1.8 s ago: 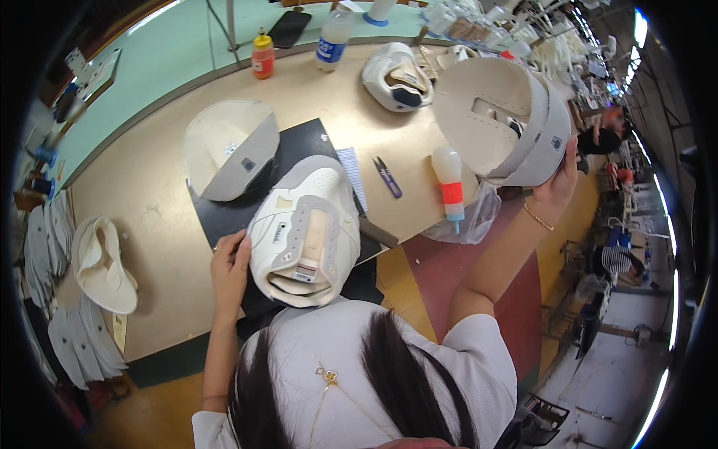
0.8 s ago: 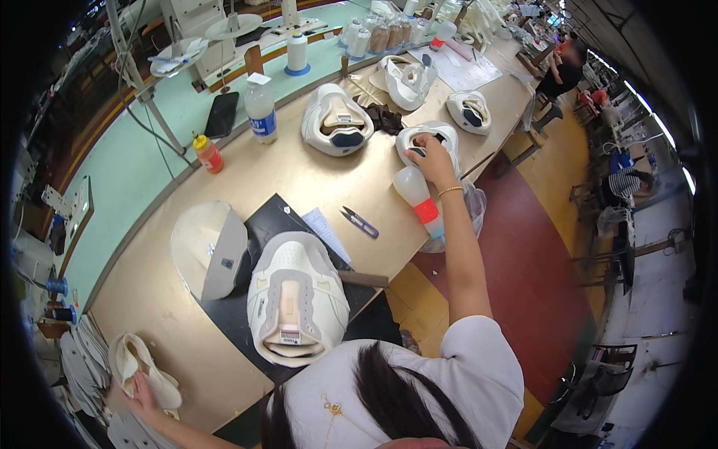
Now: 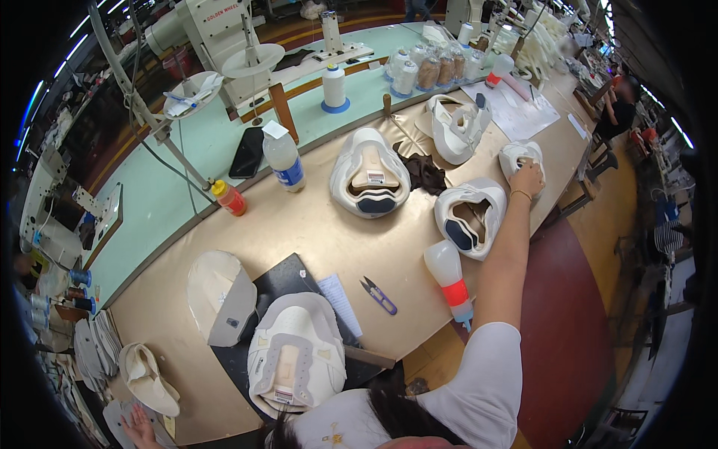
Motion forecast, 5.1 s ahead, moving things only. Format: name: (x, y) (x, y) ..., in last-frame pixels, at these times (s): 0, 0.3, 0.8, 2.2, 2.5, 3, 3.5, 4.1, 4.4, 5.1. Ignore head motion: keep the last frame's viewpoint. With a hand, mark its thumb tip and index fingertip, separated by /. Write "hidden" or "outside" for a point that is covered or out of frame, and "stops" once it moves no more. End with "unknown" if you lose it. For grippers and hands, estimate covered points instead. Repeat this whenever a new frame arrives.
white sneaker upper with navy heel tab: (522, 164) (532, 148) (532, 122) (365, 236) (299, 291) (242, 430) outside (233, 432) (233, 427) (232, 440)
white sneaker upper with navy heel tab: (522, 167) (530, 150) (495, 111) (298, 243) (236, 296) (204, 418) outside (202, 421) (202, 416) (196, 427)
left hand: (119, 410)/(129, 410) (112, 395)/(120, 392) (107, 355)/(110, 338) (99, 361)/(99, 336) (141, 333)/(146, 299) (241, 377)/(236, 325) (209, 373)/(226, 345) (215, 374)/(225, 339) (216, 366)/(227, 336) (197, 367)/(219, 334)
right hand: (516, 174)/(527, 163) (526, 146)/(545, 151) (560, 129)/(552, 116) (496, 94)/(418, 62) (414, 111)/(335, 98) (329, 167)/(265, 156) unknown

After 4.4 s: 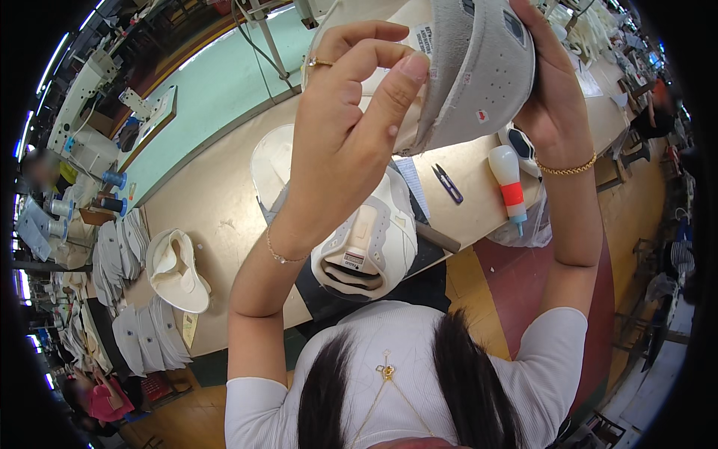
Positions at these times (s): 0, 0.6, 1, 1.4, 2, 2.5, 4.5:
white sneaker upper with navy heel tab: (477, 73) (474, 81) (462, 79) (455, 83) (357, 97) (336, 103) (336, 92)
white sneaker upper with navy heel tab: (438, 70) (424, 77) (408, 76) (403, 79) (334, 110) (315, 119) (196, 189)
left hand: (420, 74)/(416, 72) (405, 67)/(407, 71) (386, 64)/(391, 68) (378, 60)/(393, 65) (247, 86)/(345, 71) (241, 111)/(309, 85) (166, 214)/(174, 194)
right hand: outside outside outside outside/(448, 0) (411, 187)/(416, 140) (390, 194)/(388, 146) (420, 84)/(408, 66)

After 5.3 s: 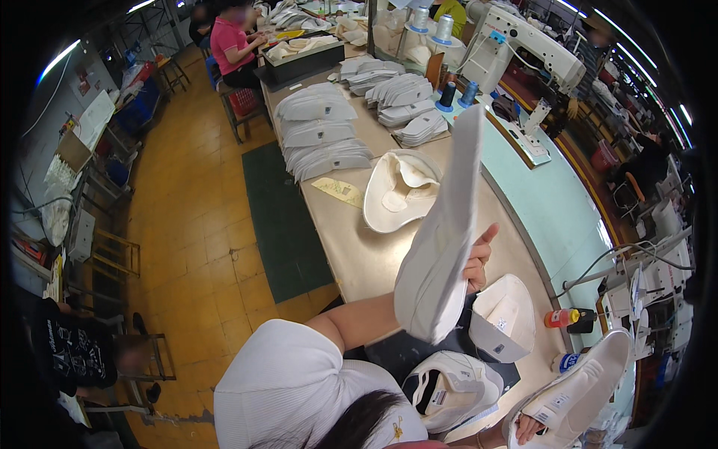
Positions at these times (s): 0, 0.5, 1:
white sneaker upper with navy heel tab: (441, 236) (376, 283) (379, 270)
left hand: (457, 228)/(493, 228) (469, 233)/(510, 256) (473, 238)/(516, 262)
right hand: (474, 266)/(533, 279) (477, 241)/(516, 272) (489, 258)/(525, 283)

